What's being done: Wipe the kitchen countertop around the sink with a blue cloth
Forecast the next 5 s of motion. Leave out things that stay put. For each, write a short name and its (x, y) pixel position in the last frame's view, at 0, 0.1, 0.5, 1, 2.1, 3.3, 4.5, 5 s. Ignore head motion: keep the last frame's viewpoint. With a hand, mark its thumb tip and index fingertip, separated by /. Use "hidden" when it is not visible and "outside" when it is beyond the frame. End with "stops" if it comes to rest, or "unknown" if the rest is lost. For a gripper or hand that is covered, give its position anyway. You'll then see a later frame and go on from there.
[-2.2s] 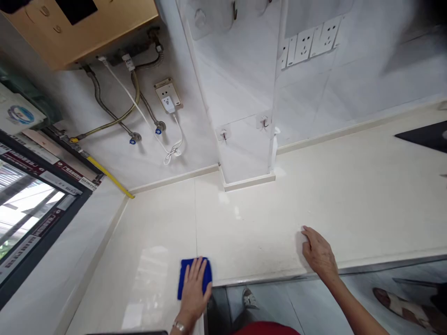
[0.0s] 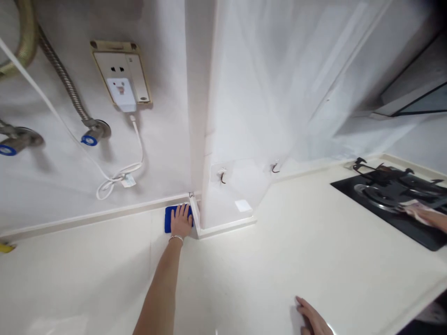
blue cloth: (178, 219) (179, 223) (179, 255) (250, 320) outside (328, 312) outside outside
left hand: (190, 215)/(188, 205) (189, 220)/(188, 209) (195, 251)/(190, 235) (268, 324)/(263, 293) outside/(289, 324) outside/(357, 309) outside outside

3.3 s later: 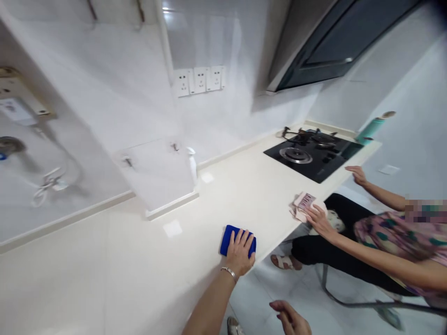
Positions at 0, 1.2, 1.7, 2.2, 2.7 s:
blue cloth: (237, 243) outside outside outside (93, 288)
left hand: (257, 254)/(254, 234) outside outside outside/(89, 331) (113, 277)/(107, 261)

